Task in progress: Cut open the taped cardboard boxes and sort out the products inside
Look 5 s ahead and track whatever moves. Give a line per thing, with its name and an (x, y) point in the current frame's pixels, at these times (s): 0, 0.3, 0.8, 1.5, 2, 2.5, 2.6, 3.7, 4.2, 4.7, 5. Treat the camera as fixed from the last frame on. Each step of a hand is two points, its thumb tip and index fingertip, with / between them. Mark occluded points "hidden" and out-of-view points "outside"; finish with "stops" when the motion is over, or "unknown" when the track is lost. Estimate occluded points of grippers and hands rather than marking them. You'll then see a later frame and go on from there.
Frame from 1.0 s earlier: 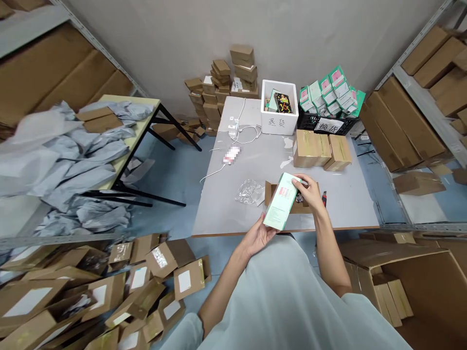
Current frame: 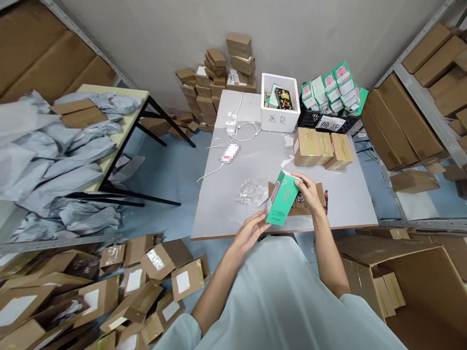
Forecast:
green and pink product box: (282, 198) (278, 192) (281, 188) (277, 189) (273, 184) (267, 201) (275, 194) (284, 176) (281, 134) (276, 90) (289, 95)
left hand: (267, 215)/(267, 211) (270, 211)/(264, 203) (263, 201)/(261, 201) (261, 212)/(266, 212) (252, 191)/(263, 194) unknown
right hand: (294, 180)/(289, 177) (291, 172)/(287, 170) (286, 175)/(286, 170) (292, 175)/(290, 171) (281, 202)/(276, 196) (272, 227)/(267, 229) (283, 213)/(284, 209) (304, 165)/(305, 169) (280, 143)/(278, 141) (277, 100)/(278, 99) (277, 135)/(278, 134)

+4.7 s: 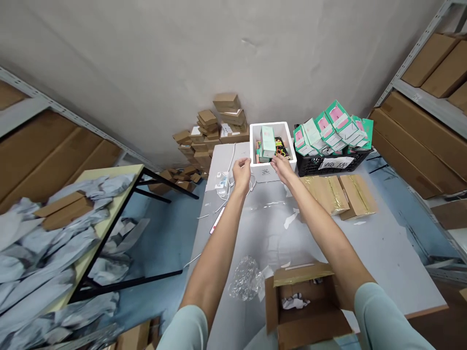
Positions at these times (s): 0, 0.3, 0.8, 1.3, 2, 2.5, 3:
green and pink product box: (268, 142) (285, 144) stops
opened cardboard box: (306, 303) (306, 303) (314, 307) (315, 304) (317, 285) (317, 285) (317, 276)
crumpled clear plastic wrap: (246, 279) (246, 279) (258, 277) (261, 277) (314, 289) (317, 307) (315, 305)
right hand: (271, 157)/(271, 154) (276, 202)/(278, 198) (304, 308)/(302, 291) (328, 346)/(322, 326) (355, 305)/(353, 289) (351, 294)/(351, 281) (356, 299)/(344, 294)

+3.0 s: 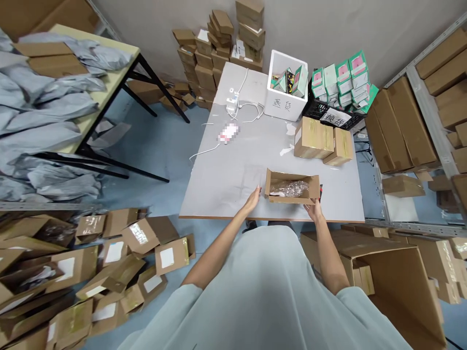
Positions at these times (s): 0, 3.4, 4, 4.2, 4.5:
opened cardboard box: (292, 188) outside outside outside hidden

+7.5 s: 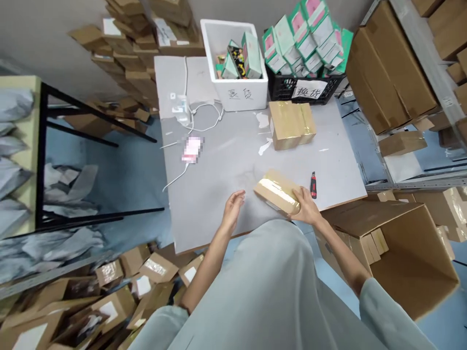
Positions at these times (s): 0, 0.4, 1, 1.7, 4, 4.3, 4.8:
taped cardboard box with white label: (278, 193) (257, 203) (261, 199) (264, 192) (265, 192) (266, 194) (264, 188)
left hand: (246, 195)/(245, 193) (239, 211)/(239, 201) (248, 216)/(245, 203) (243, 205)/(246, 204) unknown
right hand: (290, 216)/(292, 190) (279, 216)/(266, 195) (276, 213)/(280, 195) (287, 192)/(283, 192) (286, 195)/(282, 191) (291, 199)/(286, 195) (289, 192)/(286, 189)

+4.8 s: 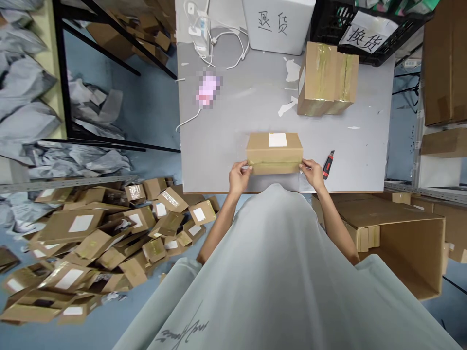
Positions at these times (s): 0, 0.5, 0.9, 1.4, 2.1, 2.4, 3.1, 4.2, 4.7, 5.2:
taped cardboard box with white label: (274, 154) (274, 162) (274, 163) (288, 162) (268, 165) (282, 165) (287, 165) (300, 166) (290, 166) (264, 167)
left hand: (251, 168)/(251, 163) (245, 166)/(248, 165) (249, 163)/(251, 165) (264, 160)/(267, 167) (249, 162)/(248, 161) (254, 160)/(253, 160) (263, 167)/(262, 166) (276, 168)/(276, 165) (267, 165)/(265, 160) (242, 157)/(244, 158)
right hand: (299, 166)/(296, 162) (297, 167)/(294, 161) (293, 171)/(290, 163) (308, 164)/(307, 158) (283, 165)/(285, 170) (305, 163)/(305, 165) (311, 166)/(309, 158) (324, 163)/(316, 163) (316, 163)/(317, 161) (288, 167)/(288, 166)

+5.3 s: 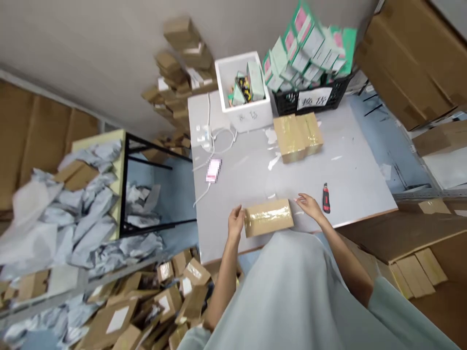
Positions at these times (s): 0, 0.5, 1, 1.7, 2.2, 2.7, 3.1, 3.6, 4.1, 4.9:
taped cardboard box with white label: (268, 218) (266, 217) (266, 217) (260, 216) (266, 213) (278, 208) stops
pair of taped cardboard boxes: (298, 136) (298, 136) (306, 134) (320, 125) stops
red and black utility knife: (326, 198) (326, 198) (326, 198) (330, 191) (317, 191) (282, 211) (245, 232) (245, 229) (246, 226) (283, 216)
left hand: (244, 204)/(244, 202) (280, 153)/(269, 153) (293, 151)/(283, 144) (304, 186)/(295, 173) (265, 215)/(248, 202) (261, 227)/(253, 202) (264, 226)/(255, 202) (265, 224)/(255, 201) (265, 225)/(255, 201) (260, 216)/(254, 202)
right hand: (294, 198)/(295, 194) (308, 147)/(320, 147) (318, 143)/(321, 142) (320, 193)/(330, 184) (314, 193)/(314, 185) unknown

